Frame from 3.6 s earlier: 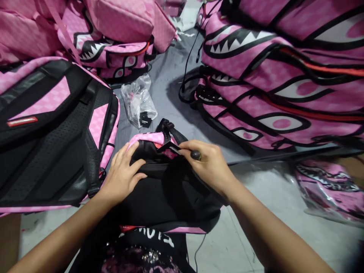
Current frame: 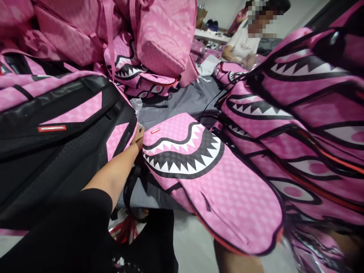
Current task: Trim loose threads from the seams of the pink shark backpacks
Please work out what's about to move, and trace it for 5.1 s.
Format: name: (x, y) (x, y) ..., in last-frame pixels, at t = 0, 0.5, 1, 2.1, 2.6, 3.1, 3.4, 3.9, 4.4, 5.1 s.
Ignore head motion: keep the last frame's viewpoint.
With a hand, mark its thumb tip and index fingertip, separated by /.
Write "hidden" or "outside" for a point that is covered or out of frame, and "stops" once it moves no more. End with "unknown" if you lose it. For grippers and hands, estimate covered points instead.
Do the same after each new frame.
pink shark backpack: hidden (214, 189) (201, 161) (206, 160) (208, 157) (197, 151) (191, 152) stops
pink shark backpack: (60, 148) (60, 148) (60, 148) (60, 148) (60, 148) (60, 148) (60, 148) (38, 195) hidden (84, 251)
green pen-shaped tool: hidden hidden hidden (178, 192) (170, 194) (161, 196) (155, 198) (135, 186) (193, 253) (120, 264)

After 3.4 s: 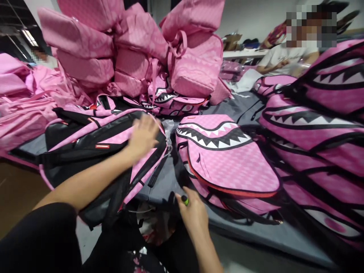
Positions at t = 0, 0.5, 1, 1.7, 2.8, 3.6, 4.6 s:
pink shark backpack: (105, 161) (108, 172) (75, 248) (137, 210) (136, 214) (140, 191) (139, 177)
green pen-shaped tool: (185, 200) (167, 186) (221, 235) (154, 241) (168, 185) (190, 211) (204, 202)
left hand: (155, 145)/(158, 126) (93, 145)/(81, 146) (75, 185)/(66, 167) (145, 198)/(141, 188) (134, 198)/(140, 185) (161, 196)/(149, 181) (170, 203)/(166, 191)
right hand: (179, 193)/(182, 187) (157, 183)/(159, 178) (207, 215)/(213, 197) (156, 237)/(151, 240) (156, 180)/(159, 171) (177, 209)/(183, 213) (192, 197)/(190, 192)

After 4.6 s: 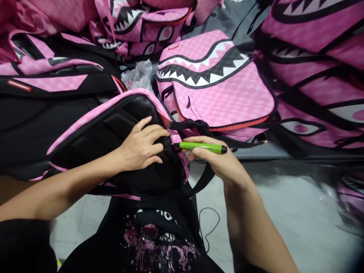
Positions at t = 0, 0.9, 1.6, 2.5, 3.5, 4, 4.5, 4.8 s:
pink shark backpack: (125, 144) (118, 139) (118, 142) (116, 138) (115, 142) (115, 140) stops
green pen-shaped tool: (201, 147) (194, 150) (193, 148) (189, 144) (187, 152) (186, 146) (193, 144) (192, 142)
left hand: (165, 159)/(159, 149) (165, 154)/(160, 148) (165, 152)/(161, 147) (161, 147)/(159, 147) (159, 150)/(159, 151) (159, 149)/(159, 149) (160, 147)/(158, 147) (163, 147)/(159, 146)
right hand: (189, 146)/(184, 141) (174, 145)/(177, 147) (174, 142)/(176, 146) (171, 140)/(173, 144) (173, 146)/(174, 147) (170, 142)/(172, 145) (176, 138)/(177, 142) (176, 136)/(177, 141)

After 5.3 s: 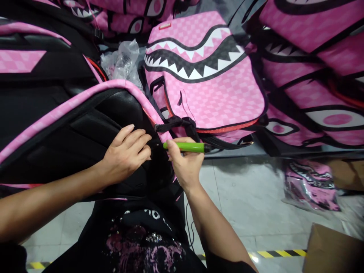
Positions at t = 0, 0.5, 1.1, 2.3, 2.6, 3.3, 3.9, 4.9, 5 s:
pink shark backpack: (90, 143) (100, 161) (120, 201) (135, 177) (133, 177) (129, 177) (128, 172) stops
green pen-shaped tool: (185, 146) (178, 157) (185, 164) (152, 164) (150, 162) (150, 133) (147, 123) (148, 150) (147, 145)
left hand: (151, 152)/(147, 149) (146, 158)/(140, 156) (131, 165)/(130, 158) (128, 144)/(140, 108) (126, 149)/(145, 111) (128, 141)/(135, 101) (126, 144)/(136, 105) (131, 137)/(136, 110) (131, 137)/(135, 111)
right hand: (169, 141)/(169, 144) (163, 150)/(166, 151) (167, 176)/(164, 152) (139, 164)/(140, 146) (140, 161)/(135, 152) (140, 140)/(140, 123) (141, 140)/(139, 115) (147, 152)/(138, 145) (147, 149)/(137, 147)

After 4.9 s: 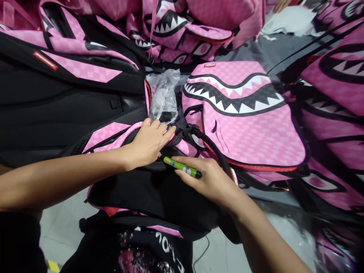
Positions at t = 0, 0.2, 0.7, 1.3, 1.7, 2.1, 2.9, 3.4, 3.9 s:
pink shark backpack: (154, 186) (154, 185) (152, 183) (151, 181) (151, 179) (150, 180) (152, 176) stops
green pen-shaped tool: (181, 167) (179, 162) (176, 165) (169, 165) (174, 169) (176, 169) (176, 168) (175, 169) (179, 168)
right hand: (180, 169)/(171, 159) (179, 166)/(168, 160) (180, 168)/(167, 165) (181, 176)/(166, 165) (177, 174)/(166, 162) (175, 172)/(166, 162) (168, 166)/(165, 160) (169, 166)/(166, 160) (171, 165)/(169, 162)

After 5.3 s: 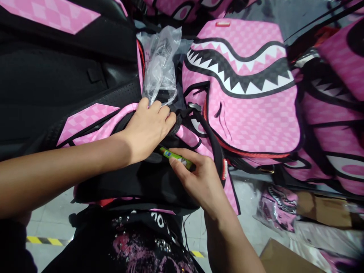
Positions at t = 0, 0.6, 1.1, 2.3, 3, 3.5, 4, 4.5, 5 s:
pink shark backpack: (145, 167) (146, 167) (145, 166) (145, 166) (157, 172) (161, 182) (161, 181) (160, 180) (158, 178)
green pen-shaped tool: (176, 159) (178, 161) (176, 159) (177, 158) (176, 159) (161, 156) (154, 156) (148, 154) (146, 154)
left hand: (157, 134)/(170, 117) (160, 130)/(170, 117) (159, 131)/(168, 117) (159, 131)/(168, 118) (148, 135)/(167, 106) (130, 145)/(159, 94) (127, 138)/(155, 99) (124, 135)/(156, 100) (124, 133)/(156, 102)
right hand: (172, 158)/(167, 153) (170, 158)/(165, 151) (172, 158)/(166, 153) (174, 157)/(167, 154) (173, 157)/(167, 152) (155, 156)/(149, 147) (153, 159)/(146, 147) (150, 157)/(142, 146) (149, 157)/(140, 146)

